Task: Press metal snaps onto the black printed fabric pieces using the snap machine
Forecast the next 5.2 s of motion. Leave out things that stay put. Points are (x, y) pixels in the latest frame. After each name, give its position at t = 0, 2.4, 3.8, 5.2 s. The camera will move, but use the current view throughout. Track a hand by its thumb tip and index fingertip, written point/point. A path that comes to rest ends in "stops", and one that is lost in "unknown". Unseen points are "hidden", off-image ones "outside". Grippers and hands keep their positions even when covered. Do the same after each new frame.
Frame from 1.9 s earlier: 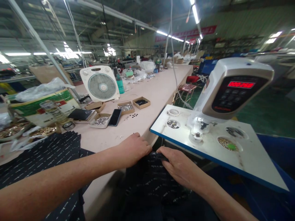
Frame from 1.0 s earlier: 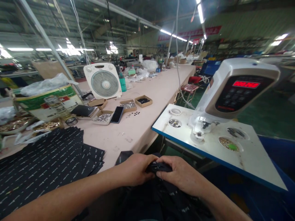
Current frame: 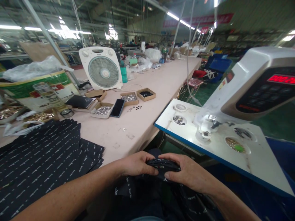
black printed fabric piece: (157, 192) (166, 163) outside (173, 212)
left hand: (158, 175)/(156, 173) (160, 175)/(156, 175) (173, 211)/(173, 213) (164, 204)/(166, 203)
right hand: (168, 176)/(158, 160) (150, 133)/(151, 134) (183, 209)/(177, 191) (180, 216)/(171, 189)

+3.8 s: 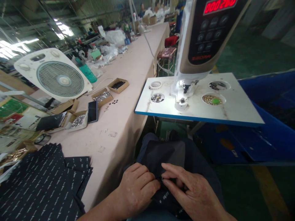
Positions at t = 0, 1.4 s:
black printed fabric piece: (164, 196) (162, 184)
left hand: (156, 186)/(159, 187) (155, 181)/(156, 180)

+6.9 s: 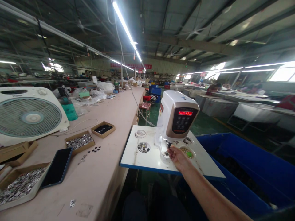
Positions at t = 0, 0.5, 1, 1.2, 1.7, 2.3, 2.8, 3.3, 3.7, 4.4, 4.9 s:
black printed fabric piece: hidden hidden outside (171, 215) outside (172, 191) (170, 176) (170, 172) (170, 172) (168, 171) (168, 177)
right hand: (172, 144)/(170, 146) (169, 149)/(170, 150) outside outside (182, 209)/(185, 208) (176, 171)/(174, 176) (169, 153)/(169, 157) (169, 151)/(168, 153) (169, 151)/(168, 151) (169, 150)/(166, 152) (169, 149)/(167, 149)

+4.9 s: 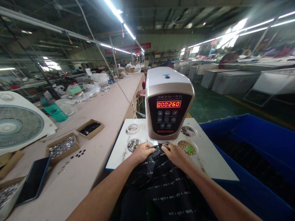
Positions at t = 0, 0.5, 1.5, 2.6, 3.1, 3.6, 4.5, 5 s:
black printed fabric piece: (160, 181) (162, 181) (163, 187) hidden outside outside outside outside
left hand: (155, 150)/(152, 150) (155, 150)/(153, 150) (156, 156)/(154, 155) unknown

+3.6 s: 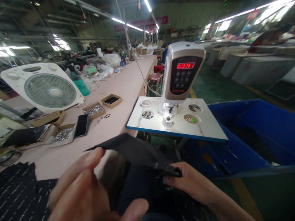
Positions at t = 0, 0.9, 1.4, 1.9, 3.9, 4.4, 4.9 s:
black printed fabric piece: (154, 172) (161, 169) (161, 166) (162, 166) hidden hidden hidden
black printed fabric piece: (16, 193) (16, 193) (16, 193) (16, 193) (16, 193) outside outside
left hand: (144, 187)/(104, 161) (156, 176)/(157, 181) (160, 181)/(156, 188) (158, 184)/(157, 188) unknown
right hand: (163, 181)/(173, 185) (163, 179)/(160, 180) (164, 179)/(160, 181) (165, 179)/(161, 183) unknown

